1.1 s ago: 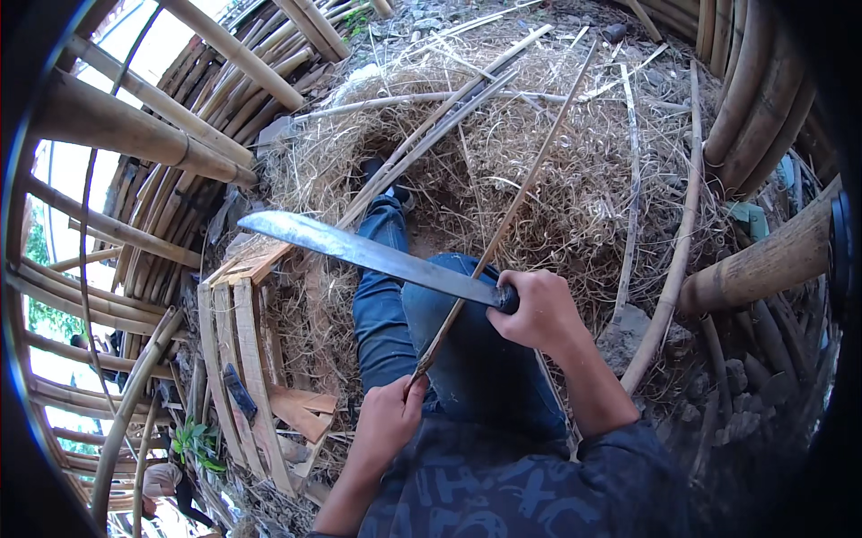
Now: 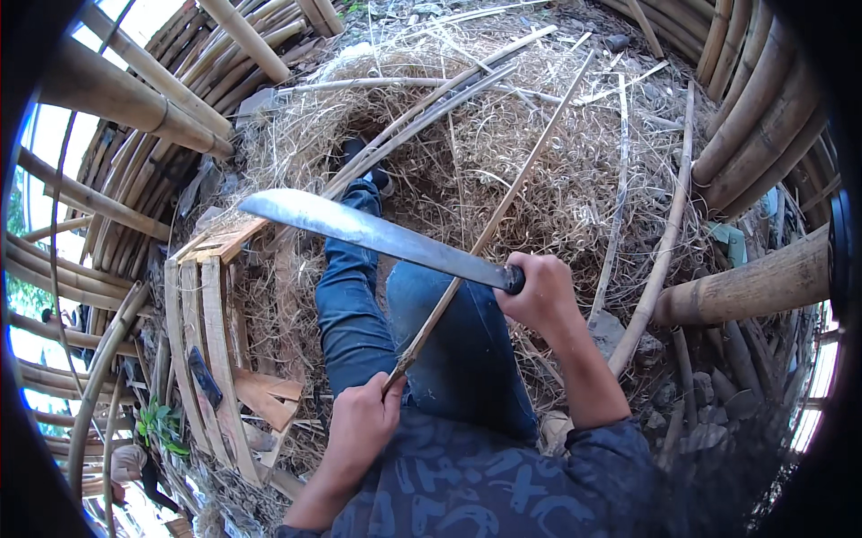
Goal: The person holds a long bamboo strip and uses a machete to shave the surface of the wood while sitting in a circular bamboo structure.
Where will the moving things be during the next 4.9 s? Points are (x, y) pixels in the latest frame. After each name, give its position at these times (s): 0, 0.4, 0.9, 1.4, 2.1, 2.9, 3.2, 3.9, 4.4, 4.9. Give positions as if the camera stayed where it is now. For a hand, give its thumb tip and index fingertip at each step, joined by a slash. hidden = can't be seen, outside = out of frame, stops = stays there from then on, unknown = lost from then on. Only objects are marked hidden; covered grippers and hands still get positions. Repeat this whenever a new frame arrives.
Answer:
machete with black handle: (384, 237) (402, 233) (505, 111) (547, 93) (601, 227) (529, 101) (539, 91) (598, 255) (498, 135) (568, 116)
long thin bamboo strip: (481, 242) (472, 264) (471, 258) (469, 285) (472, 276) (477, 270) (470, 276) (452, 247) (456, 261) (442, 296)
left hand: (399, 378)/(389, 392) (401, 380)/(389, 394) (397, 391)/(387, 405) (383, 420)/(376, 431) (371, 431)/(365, 455) (361, 424)/(356, 433) (361, 426)/(352, 437) (359, 427)/(357, 447) (349, 431)/(344, 438) (349, 437)/(346, 442)
right hand: (496, 286)/(508, 271) (513, 270)/(522, 251) (585, 180)/(590, 185) (604, 157)/(612, 159) (561, 271)/(562, 280) (611, 181)/(618, 183) (608, 155)/(620, 155) (569, 275)/(567, 281) (569, 220)/(579, 224) (574, 154)/(581, 164)

